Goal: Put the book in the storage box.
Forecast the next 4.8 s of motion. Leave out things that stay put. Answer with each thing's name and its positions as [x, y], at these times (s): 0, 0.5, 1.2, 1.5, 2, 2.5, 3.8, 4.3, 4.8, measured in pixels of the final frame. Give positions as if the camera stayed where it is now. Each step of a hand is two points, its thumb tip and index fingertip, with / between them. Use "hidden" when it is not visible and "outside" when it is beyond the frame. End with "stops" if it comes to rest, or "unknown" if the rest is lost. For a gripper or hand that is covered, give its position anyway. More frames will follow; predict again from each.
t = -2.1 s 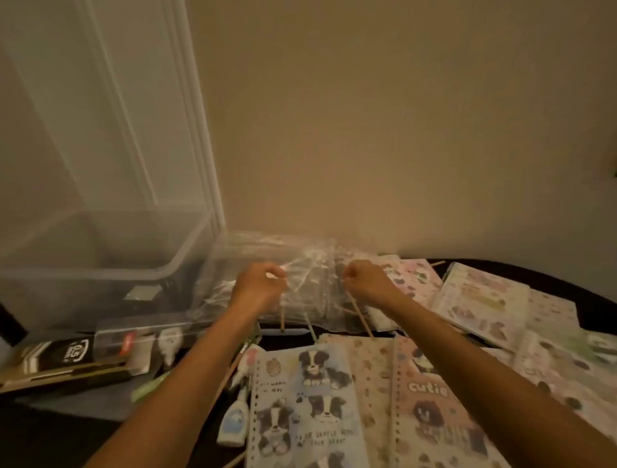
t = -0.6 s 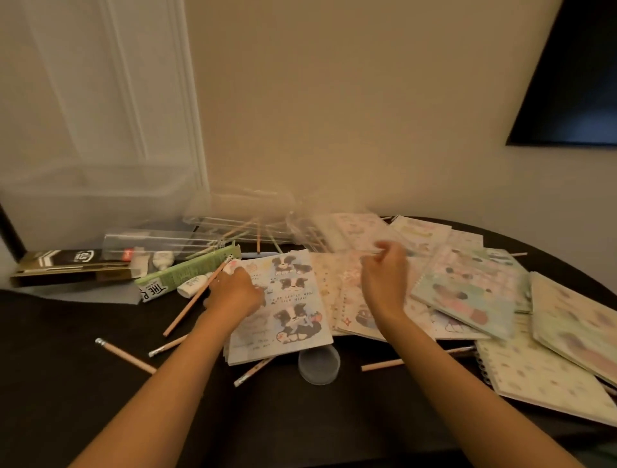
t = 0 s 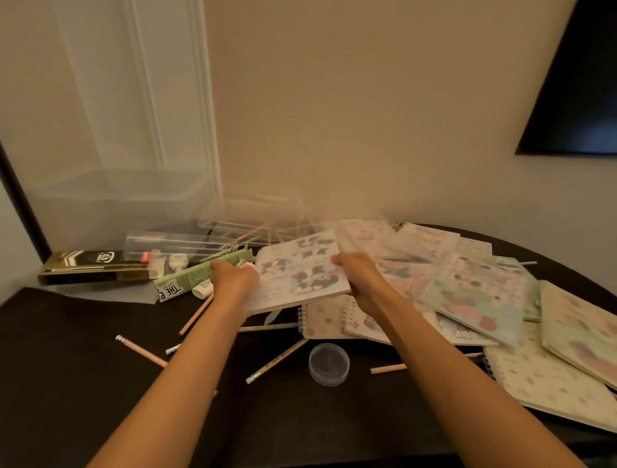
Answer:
clear plastic sleeve: [395, 256] [395, 256] [394, 265] [414, 278] [414, 271] [398, 258] [383, 255] [311, 263] [312, 275]
blue notebook with black-and-white dogs: [294, 271] [348, 232] [429, 254] [452, 287] [459, 294] [435, 275] [374, 238] [305, 244] [298, 270]
left hand: [250, 277]/[215, 263] [318, 253]/[312, 242] [352, 253]/[359, 260] [390, 300]/[382, 267] [370, 264]/[372, 269] [387, 271]/[395, 273] [369, 250]/[347, 236] [294, 284]/[300, 274] [279, 267]/[282, 251]
right hand: [330, 261]/[322, 262] [373, 255]/[381, 245] [483, 275]/[478, 267] [511, 296]/[508, 289] [524, 301]/[526, 284] [454, 278]/[464, 272] [390, 283]/[390, 266] [322, 276]/[318, 263] [353, 287]/[348, 293]

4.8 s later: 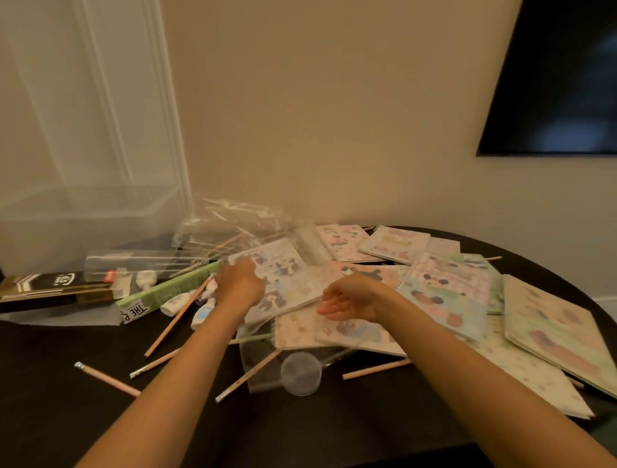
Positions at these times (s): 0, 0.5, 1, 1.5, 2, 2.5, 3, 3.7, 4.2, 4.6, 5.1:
clear plastic sleeve: [284, 285] [286, 274] [286, 274] [286, 274] [286, 274] [286, 274] [286, 274] [286, 282] [287, 280] [294, 268] [297, 268]
blue notebook with black-and-white dogs: [270, 280] [272, 268] [272, 268] [272, 268] [272, 268] [272, 268] [272, 268] [272, 268] [268, 264] [261, 268] hidden
pink notebook with cats: [345, 242] [345, 242] [352, 238] [346, 217] [334, 207] [319, 277] [339, 289] [370, 325] [373, 290] [349, 276] [290, 265]
left hand: [249, 279]/[252, 262] [320, 240]/[328, 242] [344, 246]/[329, 243] [337, 229]/[337, 221] [307, 219]/[307, 207] [267, 252]/[269, 258] [281, 271]/[286, 276] [262, 294]/[264, 304] [274, 280]/[275, 290] [299, 271]/[303, 270] [331, 275]/[333, 269]
right hand: [323, 294]/[319, 300] [378, 251]/[374, 252] [386, 261]/[387, 249] [380, 251]/[379, 241] [365, 219]/[371, 221] [376, 269]/[374, 256] [380, 284]/[374, 274] [400, 293]/[397, 285] [419, 274]/[420, 270] [379, 277]/[385, 266] [330, 299]/[326, 283]

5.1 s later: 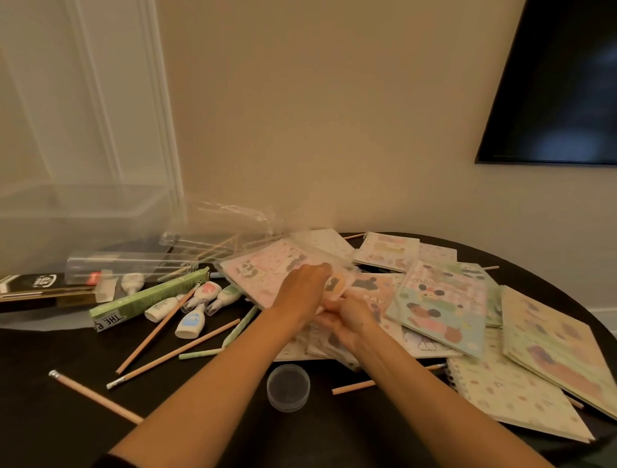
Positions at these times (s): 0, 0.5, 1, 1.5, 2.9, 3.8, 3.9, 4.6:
clear plastic sleeve: [287, 275] [291, 270] [292, 273] [323, 270] [323, 270] [294, 282] [292, 281] [303, 279]
pink notebook with cats: [280, 272] [284, 265] [286, 270] [320, 264] [320, 264] [287, 272] [288, 271] [297, 277]
cream notebook with colorful animals: [388, 251] [388, 251] [388, 251] [388, 251] [362, 227] [376, 281] [376, 299] [384, 299]
left hand: [324, 282]/[325, 276] [325, 269]/[328, 274] [331, 276]/[325, 290] [347, 242]/[358, 249] [327, 216]/[328, 216] [296, 326]/[287, 269] [295, 328]/[290, 273] [281, 276]/[287, 271]
right hand: [322, 307]/[318, 291] [305, 294]/[294, 299] [315, 296]/[311, 308] [394, 279]/[394, 280] [388, 232]/[388, 227] [422, 280]/[420, 282] [419, 290]/[414, 288] [438, 303]/[432, 297]

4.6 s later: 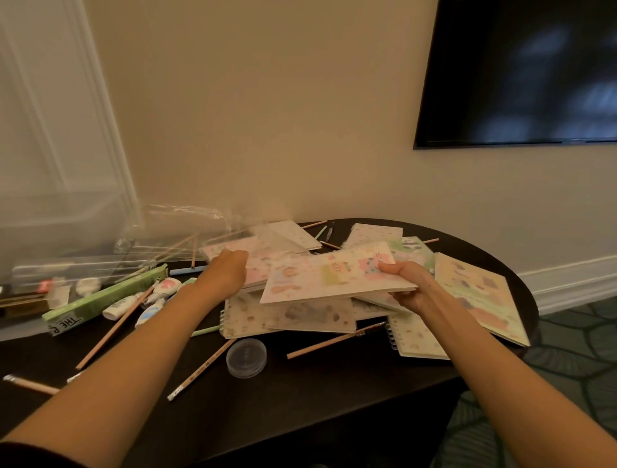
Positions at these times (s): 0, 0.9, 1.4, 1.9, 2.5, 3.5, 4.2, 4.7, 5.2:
clear plastic sleeve: [255, 262] [260, 258] [261, 252] [257, 249] [263, 255] stops
pink notebook with cats: [246, 259] [231, 250] hidden hidden hidden hidden hidden hidden hidden
cream notebook with colorful animals: [333, 273] [289, 268] [270, 255] [261, 254] [260, 253] [252, 254] stops
pink and teal puppy notebook: [386, 294] [386, 294] [386, 294] [386, 294] [386, 294] [379, 285] hidden hidden [341, 226]
green panda notebook: [413, 252] [413, 252] [413, 252] [413, 252] [413, 252] [413, 252] [410, 261] [400, 264] [402, 255]
left hand: [235, 263]/[242, 258] [257, 261]/[254, 266] [276, 231]/[272, 250] [271, 233]/[275, 250] [275, 264]/[283, 266] [369, 255]/[354, 258] unknown
right hand: [374, 269]/[371, 265] [302, 286]/[294, 276] [285, 275]/[281, 256] [275, 269]/[271, 257] [306, 272]/[295, 268] [427, 254]/[426, 251] [408, 254]/[423, 242] [396, 252]/[409, 254] [409, 237]/[411, 242]

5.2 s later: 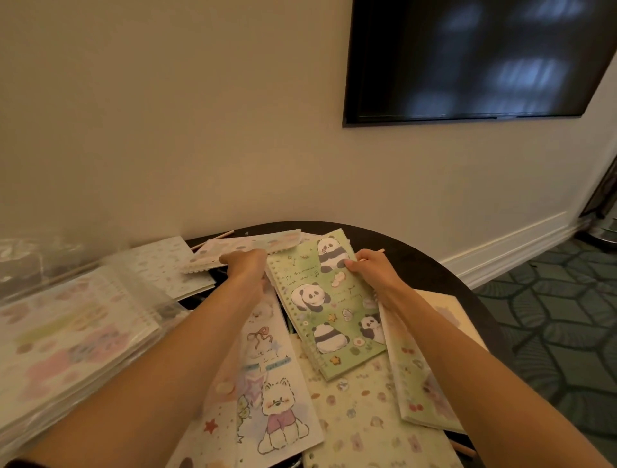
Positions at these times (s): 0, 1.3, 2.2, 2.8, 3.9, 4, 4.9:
clear plastic sleeve: [72, 347] [72, 347] [68, 360] [80, 334] [83, 330] [88, 323] [84, 322]
cream notebook with colorful animals: [63, 338] [63, 338] [67, 345] [75, 321] hidden hidden hidden
green panda notebook: [330, 301] [207, 332] [118, 413] outside outside outside outside
left hand: [262, 259]/[235, 257] [170, 270]/[178, 285] outside/[8, 345] outside [44, 356]/[60, 304] [69, 338]/[87, 320] [46, 340]/[59, 371]
right hand: [341, 258]/[344, 265] [285, 271]/[278, 269] [259, 346]/[261, 320] [276, 376]/[273, 354] [99, 405]/[83, 391] [103, 395]/[94, 370] [77, 373]/[62, 381]

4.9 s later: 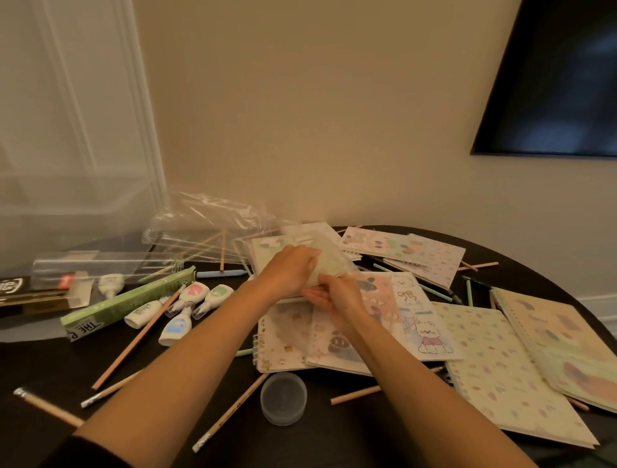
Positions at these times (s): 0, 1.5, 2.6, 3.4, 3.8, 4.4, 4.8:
clear plastic sleeve: [299, 259] [303, 263] [298, 262] [298, 262] [303, 248] [328, 223] [320, 210]
green panda notebook: [299, 258] [299, 259] [296, 259] [296, 258] [303, 241] [327, 215] [314, 205]
left hand: [315, 255]/[317, 273] [290, 299]/[311, 279] [256, 274]/[257, 293] [263, 262]/[263, 275] [274, 247]/[275, 254] [298, 217]/[305, 221] [299, 210]/[295, 217]
right hand: [317, 279]/[312, 280] [394, 272]/[358, 249] [356, 258]/[353, 269] [354, 268]/[353, 265] [356, 259]/[357, 250] [382, 236]/[375, 225] [352, 210]/[351, 207]

